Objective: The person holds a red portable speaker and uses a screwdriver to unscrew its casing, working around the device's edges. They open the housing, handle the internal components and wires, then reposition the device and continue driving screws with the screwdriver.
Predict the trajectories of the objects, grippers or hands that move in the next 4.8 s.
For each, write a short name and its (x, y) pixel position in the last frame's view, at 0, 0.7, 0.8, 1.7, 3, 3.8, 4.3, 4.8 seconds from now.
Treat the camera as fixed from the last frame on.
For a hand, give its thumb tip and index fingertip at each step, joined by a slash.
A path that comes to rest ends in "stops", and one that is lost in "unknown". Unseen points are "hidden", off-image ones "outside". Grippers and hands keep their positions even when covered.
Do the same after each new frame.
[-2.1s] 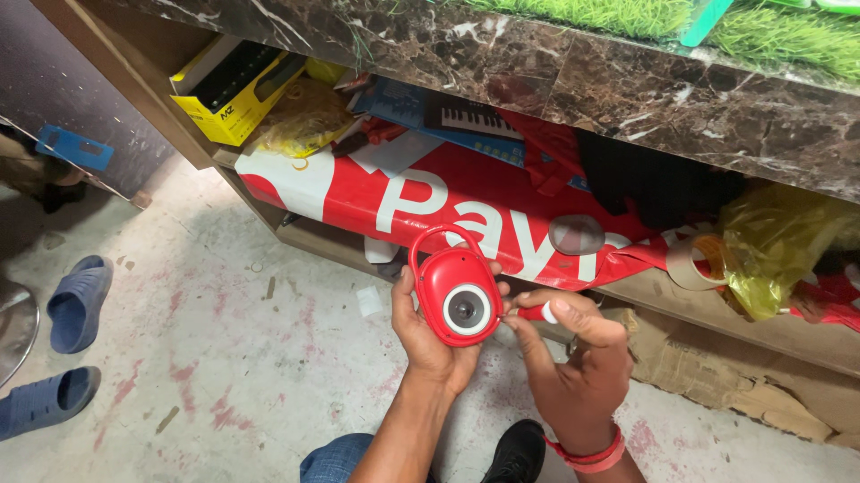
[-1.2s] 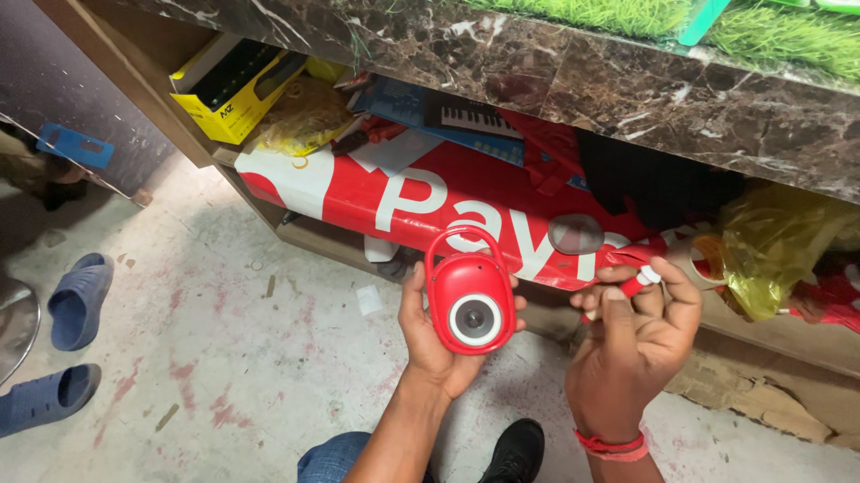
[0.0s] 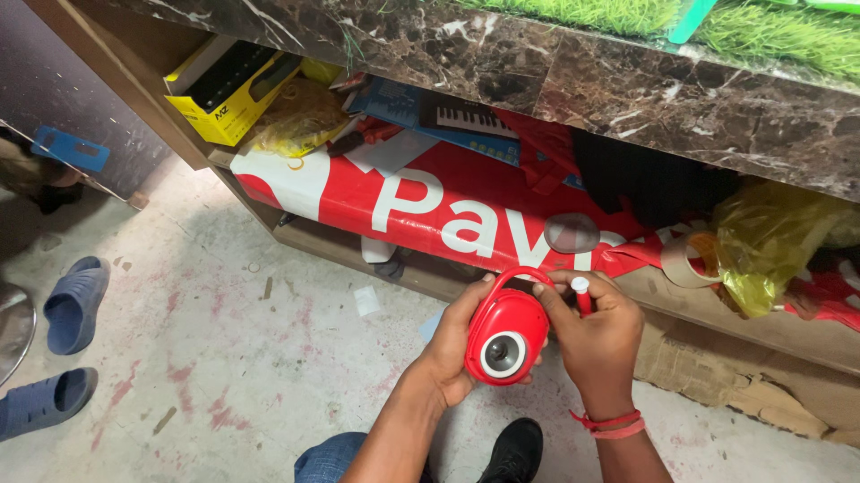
red portable speaker: (508, 330) (509, 330) (509, 330) (492, 309) (496, 319) (459, 285) (460, 286) (440, 282)
red screwdriver with white cap: (583, 299) (577, 300) (577, 300) (565, 310) (541, 320) (514, 324) (513, 326) (572, 332)
left hand: (485, 274)/(535, 304) (489, 271)/(532, 298) (488, 270)/(532, 297) (460, 260)/(509, 273) (467, 266)/(510, 275) (405, 272)/(460, 251) (405, 273)/(450, 244) (382, 267)/(440, 242)
right hand: (539, 286)/(548, 277) (547, 286)/(557, 275) (547, 286)/(559, 275) (526, 292)/(537, 261) (510, 323)/(509, 277) (455, 343)/(504, 275) (458, 339)/(488, 277) (575, 301)/(540, 287)

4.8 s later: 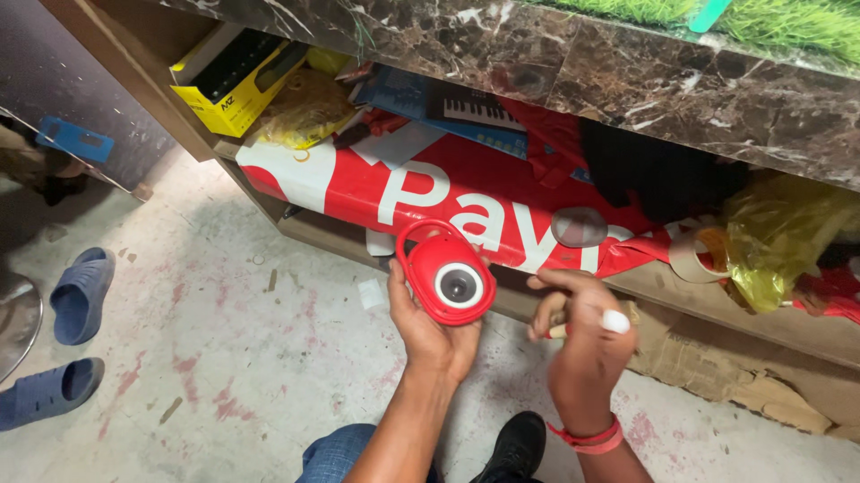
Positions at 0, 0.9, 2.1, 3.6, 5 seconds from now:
red portable speaker: (447, 275) (420, 264) (421, 262) (474, 305) (493, 306)
red screwdriver with white cap: (580, 326) (539, 330) (536, 326) (611, 302) (627, 289)
left hand: (390, 260)/(447, 235) (372, 255)/(429, 227) (371, 250)/(432, 227) (428, 255)/(508, 255) (454, 253)/(521, 257)
right hand: (584, 295)/(548, 281) (506, 319)/(509, 305) (501, 324)/(506, 314) (588, 283)/(579, 280) (612, 267)/(597, 269)

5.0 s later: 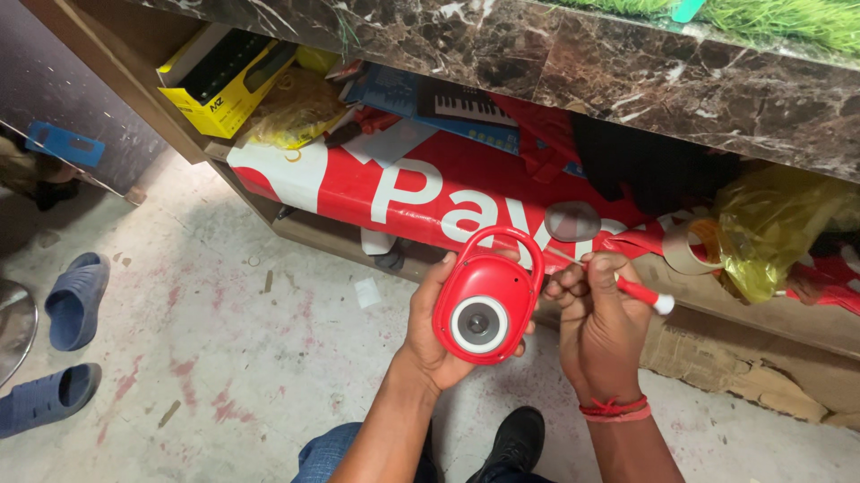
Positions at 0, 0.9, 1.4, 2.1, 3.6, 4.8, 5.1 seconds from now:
red portable speaker: (486, 302) (514, 352) (515, 349) (507, 310) (478, 285) (496, 278) (500, 277)
red screwdriver with white cap: (619, 282) (607, 261) (605, 250) (697, 282) (529, 303) (548, 296) (553, 294)
left hand: (446, 250)/(513, 253) (502, 298)/(548, 331) (507, 296)/(543, 314) (478, 261)/(526, 278) (436, 250)/(497, 245) (434, 244)/(494, 237) (435, 243)/(496, 240)
right hand: (604, 261)/(589, 263) (599, 253)/(567, 276) (593, 257)/(568, 291) (704, 273)/(639, 262) (462, 355)/(513, 237) (476, 346)/(534, 230) (478, 346)/(539, 228)

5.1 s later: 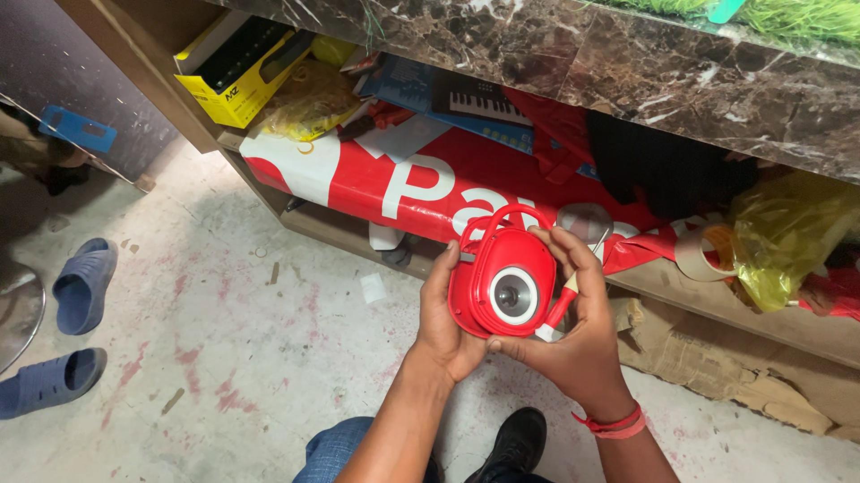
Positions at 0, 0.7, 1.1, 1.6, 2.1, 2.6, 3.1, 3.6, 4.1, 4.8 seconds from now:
red portable speaker: (513, 276) (513, 276) (523, 272) (559, 259) (563, 253) (577, 250) (576, 247) (569, 249) (553, 251) (512, 272)
red screwdriver with white cap: (567, 295) (568, 296) (580, 295) (611, 289) (613, 287) (620, 286) (616, 283) (610, 282) (597, 280) (553, 299)
red speaker back cover: (470, 288) (471, 288) (475, 288) (485, 285) (486, 282) (495, 278) (476, 260) (497, 197) (490, 189) (490, 189)
left hand: (449, 240)/(509, 239) (452, 241)/(511, 241) (454, 240)/(509, 237) (451, 240)/(504, 235) (449, 241)/(503, 230) (469, 254)/(489, 252) (472, 275)/(461, 248) (504, 198)/(501, 183) (463, 218)/(484, 215) (462, 256)/(504, 248)
right hand: (489, 344)/(555, 228) (488, 341)/(559, 229) (495, 339)/(571, 223) (525, 313)/(616, 218) (526, 302)/(622, 222) (540, 290)/(633, 220) (537, 285)/(632, 216) (529, 288)/(622, 216) (517, 293)/(605, 217) (492, 325)/(554, 226)

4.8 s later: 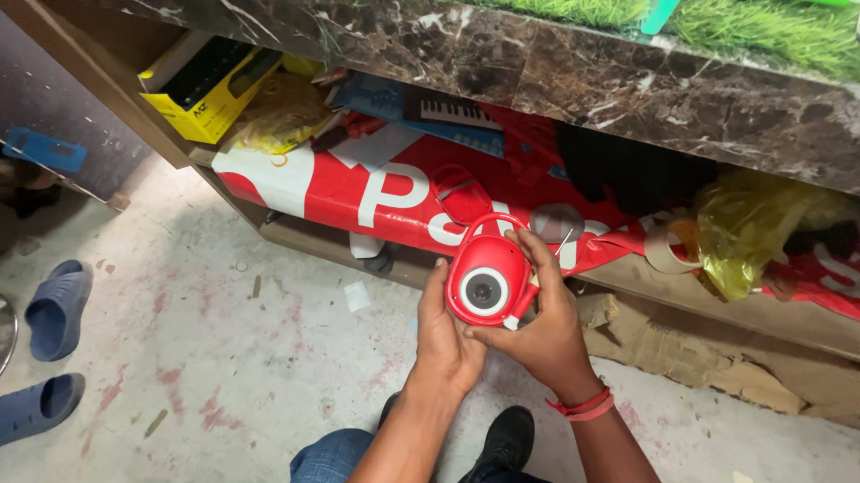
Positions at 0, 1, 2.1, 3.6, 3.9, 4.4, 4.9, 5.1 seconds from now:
red portable speaker: (486, 275) (476, 269) (478, 265) (572, 311) (570, 311) (565, 311) stops
red screwdriver with white cap: (525, 299) (563, 278) (589, 289) hidden hidden hidden hidden hidden
left hand: (437, 261)/(478, 252) (436, 256)/(462, 243) (439, 252)/(462, 239) (591, 349)/(582, 301) (593, 349)/(580, 301) (584, 344)/(573, 301) (581, 348)/(575, 304) (578, 337)/(566, 299)
right hand: (468, 328)/(524, 229) (549, 272)/(542, 236) (580, 266)/(555, 253) (577, 279)/(548, 263) (573, 277)/(541, 259) (555, 277)/(525, 260) stops

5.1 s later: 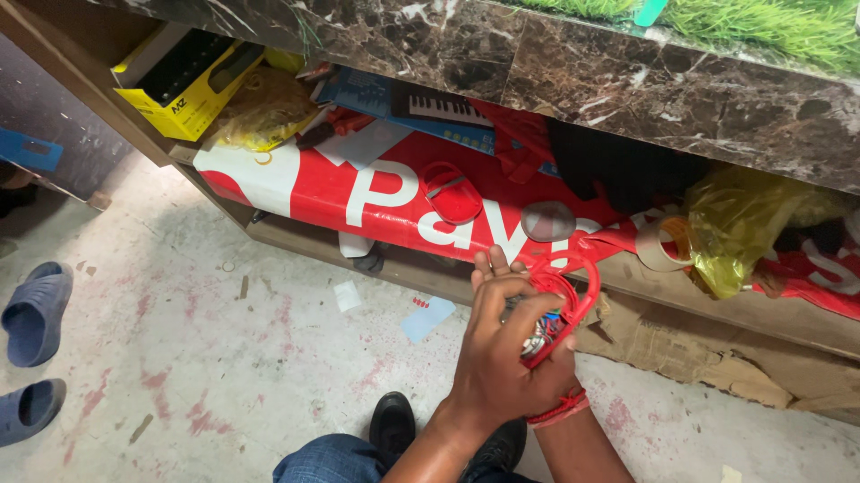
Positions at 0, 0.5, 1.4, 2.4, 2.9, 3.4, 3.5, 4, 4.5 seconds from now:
red portable speaker: (552, 311) (492, 282) (436, 259) (412, 251) (438, 257) stops
red screwdriver with white cap: hidden (555, 307) (590, 303) (536, 324) (534, 301) (536, 297) (535, 297) (532, 301) (537, 295)
left hand: (570, 339)/(558, 300) (470, 283)/(475, 258) (386, 250)/(427, 223) (358, 245)/(400, 211) (388, 243)/(440, 218) (390, 244)/(440, 217) (391, 244)/(436, 214) stops
right hand: (547, 281)/(516, 265) (547, 272)/(532, 262) (591, 275)/(557, 269) (502, 308)/(525, 302) (517, 302)/(529, 284) (519, 298)/(530, 281) (518, 298)/(529, 280) (512, 299)/(519, 283) (518, 296)/(542, 288)

